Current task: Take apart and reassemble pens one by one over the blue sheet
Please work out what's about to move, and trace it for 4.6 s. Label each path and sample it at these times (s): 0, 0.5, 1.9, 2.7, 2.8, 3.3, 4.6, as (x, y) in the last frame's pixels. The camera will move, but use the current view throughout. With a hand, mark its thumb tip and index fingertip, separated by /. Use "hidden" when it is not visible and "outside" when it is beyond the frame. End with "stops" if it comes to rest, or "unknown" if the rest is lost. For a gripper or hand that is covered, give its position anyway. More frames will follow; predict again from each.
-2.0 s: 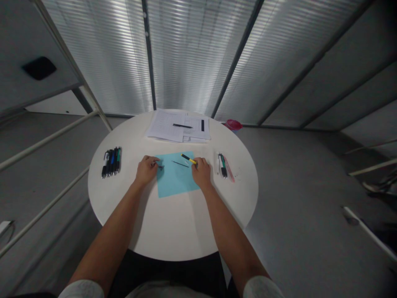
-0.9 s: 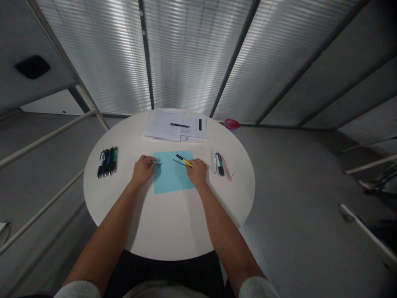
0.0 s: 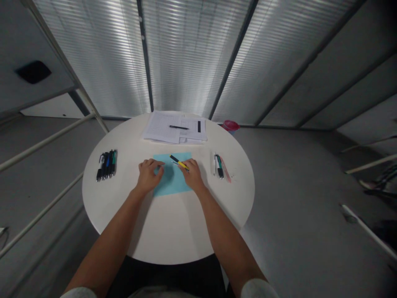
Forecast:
yellow pen barrel with black grip: (179, 162) (175, 167) (176, 168) (176, 169) (176, 169) (177, 167) (194, 160)
left hand: (162, 167)/(164, 164) (171, 171)/(172, 170) (163, 162)/(163, 162) (166, 165)/(167, 165) (166, 165)/(168, 165) (166, 166)/(167, 164) (165, 167)/(168, 167)
right hand: (180, 165)/(180, 165) (176, 169)/(175, 169) (175, 171)/(174, 168) (176, 171)/(175, 168) (175, 172)/(174, 169) (177, 170)/(176, 166) (193, 162)/(193, 159)

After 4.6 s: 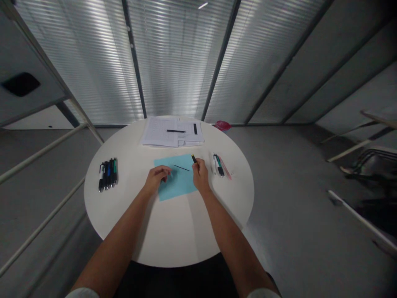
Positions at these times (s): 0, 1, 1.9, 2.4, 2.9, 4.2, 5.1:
yellow pen barrel with black grip: (195, 162) (192, 163) (196, 162) (193, 164) (189, 167) (175, 171) (175, 171)
thin ink refill: (182, 168) (182, 168) (182, 168) (182, 168) (181, 164) (158, 163) (156, 162)
left hand: (169, 172)/(171, 171) (165, 172)/(167, 170) (161, 171)/(163, 169) (158, 169)/(160, 166) (160, 168)/(162, 166) (162, 165)/(164, 165) (160, 164)/(161, 163)
right hand: (195, 164)/(194, 161) (193, 164)/(189, 163) (194, 162)/(193, 161) (191, 166)/(191, 163) (188, 168)/(186, 166) (176, 175)/(169, 166) (176, 174)/(170, 166)

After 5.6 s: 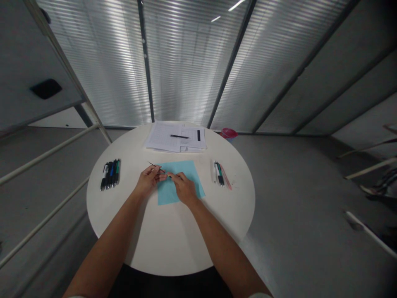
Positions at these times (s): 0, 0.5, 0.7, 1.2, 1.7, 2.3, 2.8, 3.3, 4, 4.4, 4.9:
yellow pen barrel with black grip: (174, 176) (175, 175) (186, 171) (188, 172) (186, 174) (182, 175) (180, 176) stops
thin ink refill: (156, 167) (164, 168) hidden hidden hidden hidden hidden hidden hidden hidden hidden
left hand: (160, 168)/(161, 168) (167, 177)/(169, 173) (165, 176)/(168, 173) (162, 176)/(164, 172) (164, 178)/(165, 176) (159, 172)/(159, 171) (159, 171)/(160, 168) (166, 174)/(165, 172) stops
right hand: (174, 181)/(169, 172) (176, 178)/(171, 171) (186, 174)/(183, 166) (187, 173)/(185, 168) (183, 174)/(182, 170) (180, 176)/(178, 171) (178, 178)/(173, 172) stops

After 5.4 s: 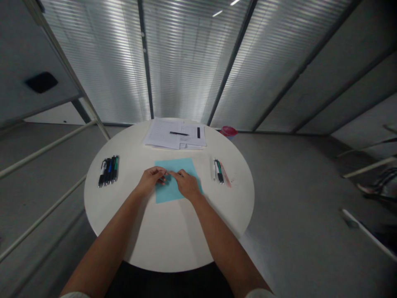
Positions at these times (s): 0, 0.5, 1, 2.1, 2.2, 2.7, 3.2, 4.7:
yellow pen barrel with black grip: (176, 174) (176, 174) (176, 174) (177, 176) (177, 176) (179, 175) (185, 170) (189, 168)
right hand: (176, 178)/(169, 170) (176, 179)/(169, 171) (176, 179)/(169, 171) (175, 178)/(173, 175) (175, 178)/(173, 175) (176, 176)/(175, 173) (183, 171)/(181, 166) (187, 169)/(186, 164)

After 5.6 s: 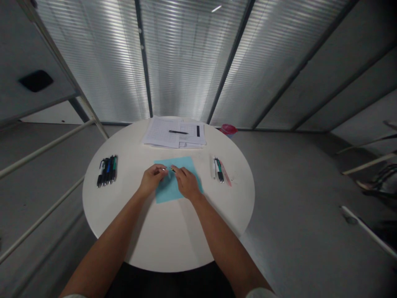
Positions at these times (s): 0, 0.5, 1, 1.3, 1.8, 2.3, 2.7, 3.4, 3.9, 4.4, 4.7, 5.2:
right hand: (177, 175)/(171, 166) (176, 177)/(169, 168) (176, 178)/(168, 169) (176, 178)/(169, 169) (175, 178)/(169, 170) (172, 177)/(170, 173) (173, 178)/(173, 174) (175, 179)/(171, 172) (175, 177)/(171, 173) (175, 177)/(172, 172) (175, 176)/(172, 171) (177, 175)/(177, 170)

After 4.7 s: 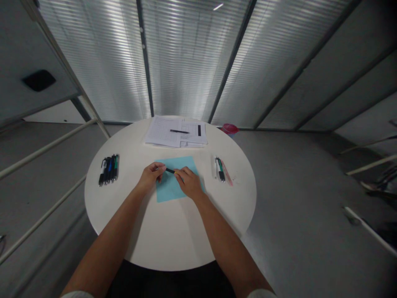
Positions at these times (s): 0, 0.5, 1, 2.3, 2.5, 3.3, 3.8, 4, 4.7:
yellow pen barrel with black grip: (174, 172) (174, 171) (173, 169) (180, 168) (184, 170) (198, 172) (194, 175) (193, 174) (202, 171)
small silver pen tip: (164, 168) (164, 167) (161, 165) (168, 172) (172, 175) (186, 173) (184, 177) (184, 180) (189, 178)
left hand: (166, 169)/(165, 167) (164, 167)/(164, 166) (162, 166)/(161, 164) (170, 174)/(168, 172) (171, 177)/(171, 174) (163, 171)/(165, 169) (167, 173)/(168, 172) (166, 176)/(170, 174) (164, 176)/(169, 174)
right hand: (176, 175)/(173, 170) (179, 174)/(178, 169) (182, 170)/(182, 167) (196, 160)/(190, 166) (203, 158)/(194, 167) (212, 158)/(197, 163) (186, 173)/(184, 177) (186, 174)/(183, 176) (194, 170)/(191, 170)

